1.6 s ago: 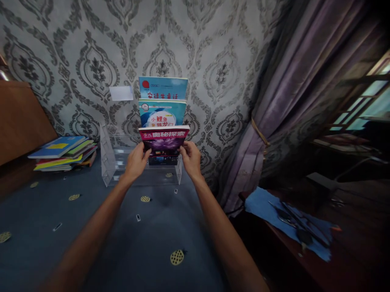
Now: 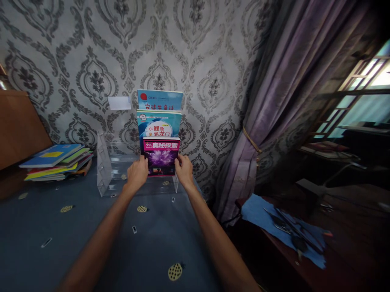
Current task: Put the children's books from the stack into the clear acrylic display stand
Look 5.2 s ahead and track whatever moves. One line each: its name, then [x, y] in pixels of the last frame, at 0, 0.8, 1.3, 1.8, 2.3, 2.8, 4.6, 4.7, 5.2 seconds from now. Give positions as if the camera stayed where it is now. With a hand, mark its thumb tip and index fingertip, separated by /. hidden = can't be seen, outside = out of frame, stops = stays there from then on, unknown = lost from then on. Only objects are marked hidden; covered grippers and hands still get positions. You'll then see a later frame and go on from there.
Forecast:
blue book with yellow heart cover: [51, 155] [51, 155] [51, 155] [51, 155] [51, 155] [51, 154] [46, 201] [51, 211] [57, 213]
left hand: [146, 160]/[144, 160] [145, 161]/[145, 160] [146, 160]/[144, 158] [138, 156]/[136, 151] [118, 148]/[121, 146] [72, 159]/[76, 157] [57, 216]/[67, 201] [66, 223]/[73, 210] [60, 193]/[57, 191]
right hand: [176, 159]/[172, 156] [177, 159]/[173, 156] [179, 159]/[176, 153] [184, 150]/[181, 150] [120, 215]/[117, 216] [118, 224]/[117, 228] unknown

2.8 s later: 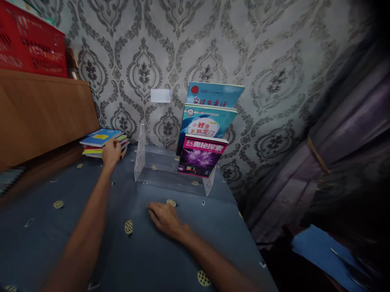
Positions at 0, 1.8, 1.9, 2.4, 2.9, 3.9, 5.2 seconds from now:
blue book with yellow heart cover: [101, 137] [94, 174] [97, 184] [99, 186] [103, 194] [115, 216] [180, 232]
left hand: [118, 144]/[120, 142] [102, 189]/[109, 179] [108, 197]/[113, 188] [105, 171]/[101, 168] unknown

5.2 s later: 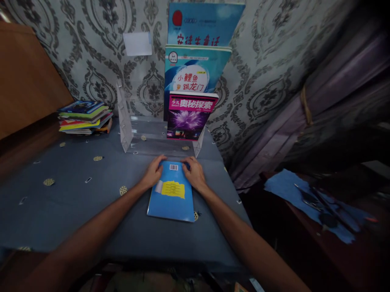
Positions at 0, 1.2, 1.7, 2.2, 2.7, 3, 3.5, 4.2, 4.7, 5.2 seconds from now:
blue book with yellow heart cover: [172, 189] [173, 189] [173, 189] [173, 189] [173, 189] [173, 185] [173, 181] stops
left hand: [161, 166]/[167, 158] [164, 168]/[170, 164] [164, 167]/[170, 164] [164, 167]/[171, 164] [165, 166]/[171, 163] [165, 163]/[170, 160] [177, 169]/[181, 164] [185, 177]/[188, 170] stops
right hand: [183, 165]/[179, 162] [176, 172]/[169, 167] [185, 171]/[179, 166] [188, 167]/[181, 164] [189, 166]/[184, 168] [192, 163]/[185, 162] [191, 164]/[185, 161] [190, 166]/[183, 162] stops

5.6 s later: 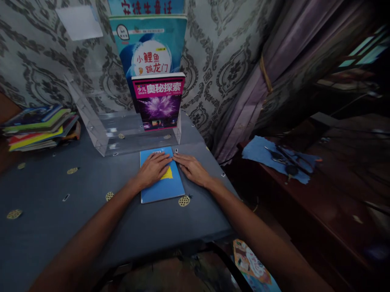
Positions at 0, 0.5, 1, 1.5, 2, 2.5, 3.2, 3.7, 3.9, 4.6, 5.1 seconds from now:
left hand: [168, 166]/[172, 160] [171, 177]/[178, 172] [173, 177]/[180, 174] [172, 177]/[179, 173] [173, 180]/[179, 175] [174, 185]/[180, 181] [175, 190]/[181, 185] [177, 195]/[182, 189] [177, 196]/[182, 190] [170, 207]/[181, 195] [169, 213]/[180, 198]
right hand: [180, 166]/[169, 158] [180, 165]/[170, 159] [179, 165]/[169, 161] [179, 166]/[169, 163] [180, 170]/[170, 166] [182, 177]/[172, 172] [184, 181]/[172, 175] [185, 185]/[174, 180] [185, 186]/[173, 180] [188, 201]/[175, 191] [188, 209]/[174, 197]

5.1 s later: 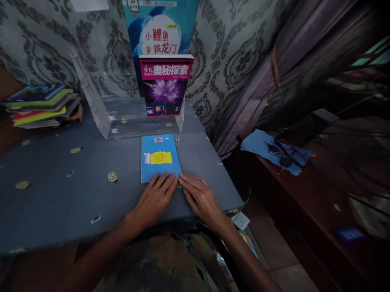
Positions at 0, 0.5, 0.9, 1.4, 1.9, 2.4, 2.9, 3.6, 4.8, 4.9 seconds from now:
left hand: [168, 192]/[178, 180] [165, 192]/[173, 181] [159, 194]/[167, 182] [149, 195]/[156, 183] [145, 196]/[152, 184] [141, 198]/[150, 186] [141, 197]/[149, 186] [143, 197]/[149, 190] [144, 196]/[150, 187] [146, 195]/[150, 183]
right hand: [185, 190]/[173, 178] [186, 189]/[174, 179] [186, 189]/[175, 179] [185, 189]/[175, 180] [179, 193]/[171, 180] [154, 197]/[142, 181] [152, 198]/[136, 180] [165, 196]/[152, 181] [177, 191]/[167, 178] [177, 191]/[167, 178]

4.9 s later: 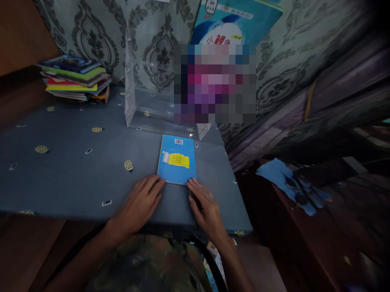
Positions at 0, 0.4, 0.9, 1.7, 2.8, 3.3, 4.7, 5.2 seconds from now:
blue book with yellow heart cover: [177, 159] [178, 159] [178, 160] [179, 162] [188, 216] [199, 165] [174, 160] [174, 162]
left hand: [160, 193]/[166, 182] [166, 185]/[167, 171] [156, 160]/[169, 156] [156, 160]/[165, 161] [168, 220]/[183, 210] [180, 163]/[181, 166] [157, 145]/[155, 140] [163, 141]/[167, 136]
right hand: [190, 197]/[185, 182] [190, 192]/[184, 179] [188, 171]/[182, 162] [186, 148]/[180, 141] [192, 187]/[185, 178] [218, 169]/[195, 168] [196, 154]/[198, 165] [167, 153]/[164, 141]

